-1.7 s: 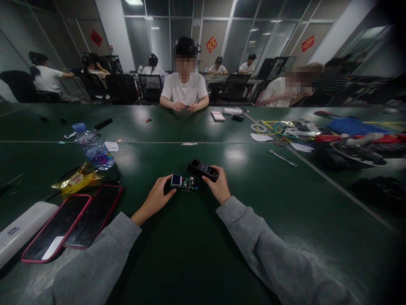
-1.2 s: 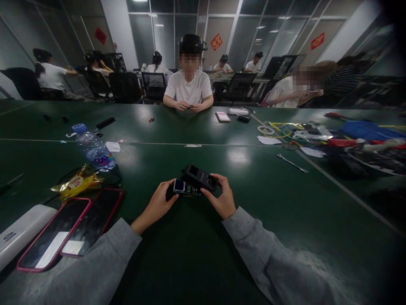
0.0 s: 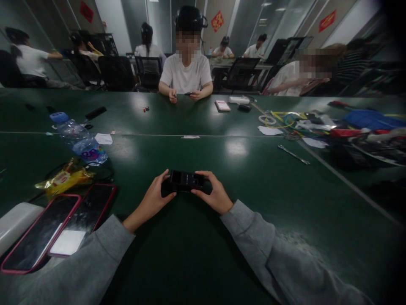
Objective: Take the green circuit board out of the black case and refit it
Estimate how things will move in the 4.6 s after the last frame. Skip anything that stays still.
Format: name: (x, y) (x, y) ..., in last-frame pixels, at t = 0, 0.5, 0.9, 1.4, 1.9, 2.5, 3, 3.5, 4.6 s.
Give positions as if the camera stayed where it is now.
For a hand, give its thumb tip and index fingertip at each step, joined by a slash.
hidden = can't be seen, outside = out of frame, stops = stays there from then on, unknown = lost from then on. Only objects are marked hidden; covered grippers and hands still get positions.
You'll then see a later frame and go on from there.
black plastic case: (188, 180) (188, 184) (185, 190) (186, 190) (184, 188) (185, 185) (186, 183) (186, 181) (208, 165)
left hand: (175, 193)/(168, 169) (178, 195)/(172, 169) (180, 200)/(174, 172) (180, 201)/(175, 174) (179, 199)/(174, 174) (174, 187)/(171, 173) (173, 181)/(170, 173) (169, 178)/(169, 173) (168, 183)/(170, 173)
right hand: (194, 190)/(197, 173) (193, 192)/(195, 175) (192, 197)/(192, 183) (193, 195)/(193, 178) (194, 192)/(194, 178) (196, 189)/(195, 175) (192, 197)/(193, 177) (192, 191)/(193, 175) (211, 174)/(219, 164)

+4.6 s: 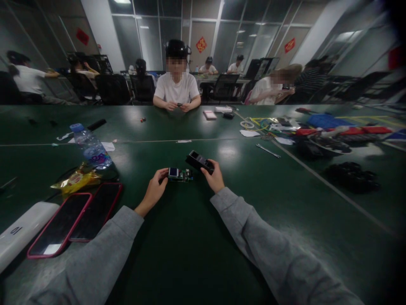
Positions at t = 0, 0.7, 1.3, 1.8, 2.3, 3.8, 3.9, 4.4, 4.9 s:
black plastic case: (200, 162) (199, 163) (185, 172) (185, 174) (184, 175) (182, 182) stops
left hand: (168, 178)/(169, 169) (173, 180)/(170, 169) (173, 183)/(169, 169) (176, 186)/(169, 168) (176, 186)/(170, 169) (181, 190)/(175, 172) stops
right hand: (202, 168)/(208, 161) (201, 168)/(207, 160) (190, 179)/(193, 167) (188, 181)/(190, 169) (188, 183)/(190, 170) (188, 188)/(187, 175) (188, 188)/(187, 175) (188, 185)/(188, 174) (188, 184)/(187, 175)

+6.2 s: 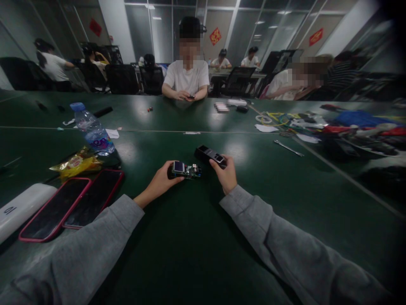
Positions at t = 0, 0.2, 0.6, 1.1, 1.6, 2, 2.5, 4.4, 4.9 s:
black plastic case: (211, 157) (207, 159) (206, 159) (206, 157) (202, 159) (198, 160) (197, 157) hidden (183, 171)
right hand: (211, 160)/(220, 156) (207, 164)/(215, 158) (208, 166)/(213, 154) (208, 164)/(212, 151) (203, 167)/(205, 156) (198, 170)/(200, 157) (203, 168)/(203, 156) unknown

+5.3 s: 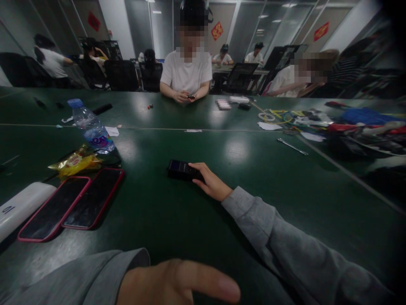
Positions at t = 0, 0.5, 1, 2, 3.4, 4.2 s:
right hand: (195, 181)/(189, 164) (196, 180)/(190, 164) (195, 178)/(193, 161) (199, 175)/(198, 157) (202, 172)/(199, 160) (199, 165)/(196, 163)

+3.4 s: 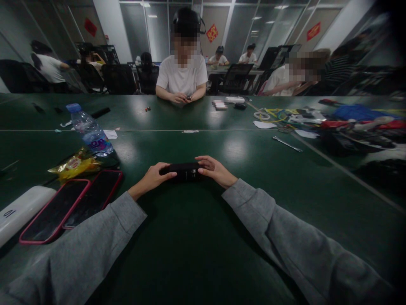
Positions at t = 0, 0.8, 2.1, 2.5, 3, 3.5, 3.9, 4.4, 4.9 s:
left hand: (175, 172)/(173, 167) (174, 164)/(172, 163) (130, 143)/(136, 140) (138, 141)/(143, 140) (166, 157)/(172, 155) (182, 180)/(181, 161) (181, 176)/(181, 165) (181, 178)/(181, 165) (182, 181)/(182, 164)
right hand: (198, 171)/(196, 159) (196, 164)/(193, 162) (231, 135)/(230, 140) (220, 141)/(222, 139) (198, 170)/(198, 153) (195, 178)/(194, 163) (195, 180)/(194, 164) (198, 170)/(195, 162) (199, 169)/(195, 162)

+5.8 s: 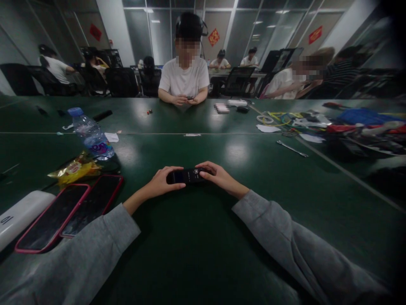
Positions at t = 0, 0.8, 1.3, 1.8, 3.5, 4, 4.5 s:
black plastic case: (187, 176) (188, 174) (188, 174) (187, 174) (193, 167) (187, 173) (187, 173)
right hand: (201, 174)/(196, 168) (198, 185)/(196, 169) (196, 185)/(195, 167) (194, 187)/(196, 160) (201, 175)/(202, 156) (196, 183)/(193, 165) (197, 179)/(194, 164)

